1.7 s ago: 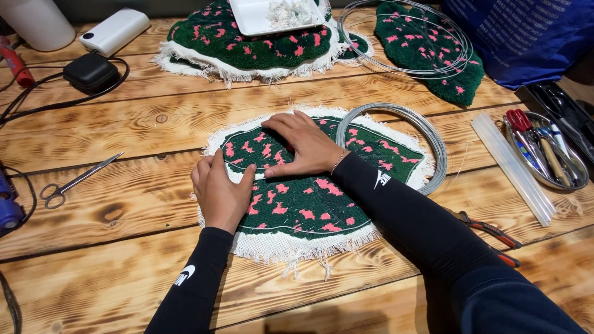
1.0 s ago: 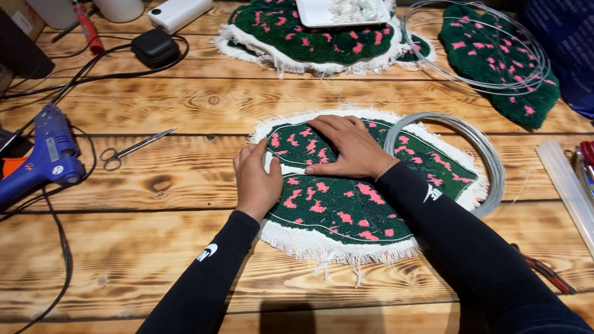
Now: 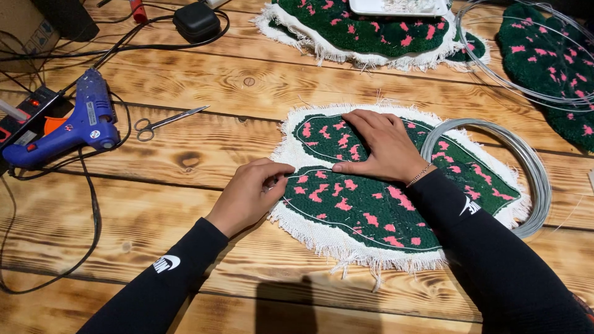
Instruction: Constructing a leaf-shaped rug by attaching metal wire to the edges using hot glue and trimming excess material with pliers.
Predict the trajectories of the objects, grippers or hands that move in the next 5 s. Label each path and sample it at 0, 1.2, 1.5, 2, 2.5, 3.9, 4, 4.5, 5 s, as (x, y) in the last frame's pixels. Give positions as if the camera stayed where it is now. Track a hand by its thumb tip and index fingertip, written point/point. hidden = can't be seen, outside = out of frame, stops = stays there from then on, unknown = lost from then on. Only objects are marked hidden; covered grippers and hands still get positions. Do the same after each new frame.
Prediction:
thin wire bent into a leaf outline: (336, 169) (347, 168) stops
left hand: (286, 181)/(291, 171) (276, 192)/(297, 181) (276, 192)/(298, 182) (277, 193)/(299, 183) (278, 191)/(300, 182) (284, 189)/(300, 179) (293, 176)/(296, 160) (320, 158)/(291, 130) (320, 159)/(291, 131)
right hand: (337, 174)/(348, 115) (353, 156)/(345, 116) (358, 164)/(345, 116) (349, 164)/(345, 116) (352, 165)/(347, 117) (348, 171)/(345, 116) stops

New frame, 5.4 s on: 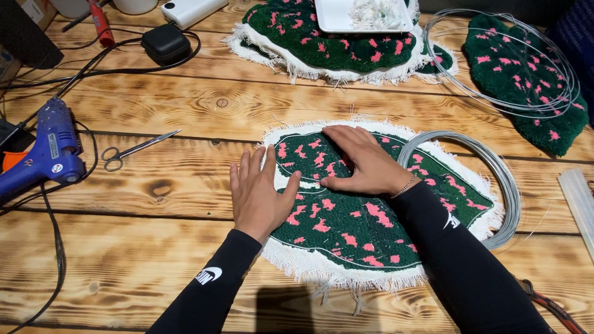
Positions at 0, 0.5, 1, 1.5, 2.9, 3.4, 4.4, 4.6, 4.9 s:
left hand: (298, 175)/(269, 148) (298, 177)/(268, 148) (298, 174)/(256, 144) (307, 188)/(315, 176) (315, 213)/(321, 196) (310, 220)/(322, 196) stops

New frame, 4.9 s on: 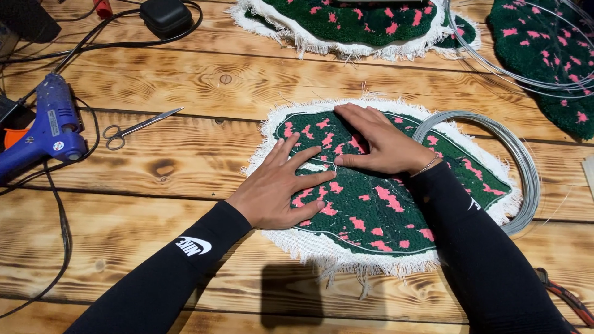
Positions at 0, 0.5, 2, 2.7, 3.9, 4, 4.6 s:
left hand: (319, 207)/(332, 176) (320, 211)/(334, 176) (321, 207)/(334, 175) (320, 206)/(334, 174) (310, 190)/(330, 174) (303, 183)/(328, 172) (297, 168)/(311, 142)

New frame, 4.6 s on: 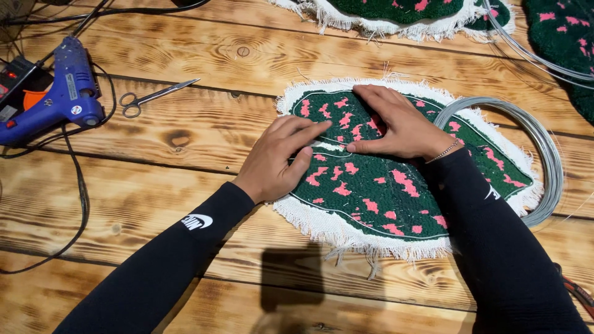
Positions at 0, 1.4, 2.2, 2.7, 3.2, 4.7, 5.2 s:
left hand: (310, 150)/(327, 124) (278, 192)/(280, 184) (278, 191)/(273, 183) (292, 187)/(283, 172) (319, 145)/(299, 137) (330, 165)/(343, 151) (329, 165)/(342, 151)
right hand: (351, 153)/(354, 89) (350, 152)/(353, 90) (350, 153)/(353, 91) (351, 153)/(354, 92) (351, 152)/(355, 90) (375, 99)/(364, 89) (379, 119)/(366, 119)

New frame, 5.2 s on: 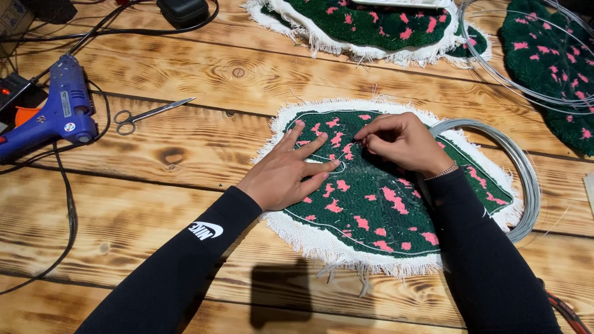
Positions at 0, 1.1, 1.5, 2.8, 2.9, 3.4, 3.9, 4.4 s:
right hand: (371, 137)/(358, 136) (367, 159)/(373, 158) (370, 161)/(375, 160) (371, 162)/(377, 163) (370, 162)/(376, 163) (366, 158)/(366, 159) (366, 157)/(362, 156) (364, 159)/(359, 154)

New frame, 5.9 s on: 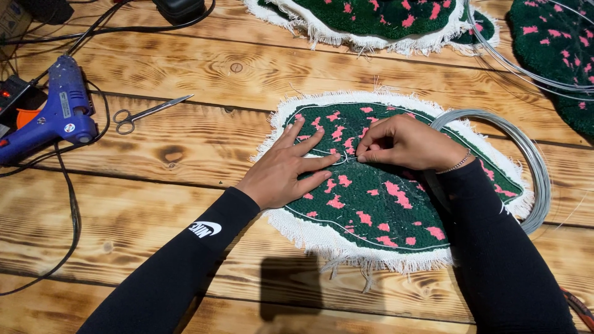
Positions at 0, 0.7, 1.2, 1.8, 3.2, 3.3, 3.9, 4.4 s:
left hand: (326, 179)/(338, 159) (328, 185)/(331, 173) stops
right hand: (362, 161)/(362, 158) (360, 161)/(363, 161) (352, 156)/(348, 150) (348, 165)/(338, 163) (353, 159)/(347, 155) (353, 158)/(344, 154) (352, 165)/(345, 158) (354, 163)/(348, 153)

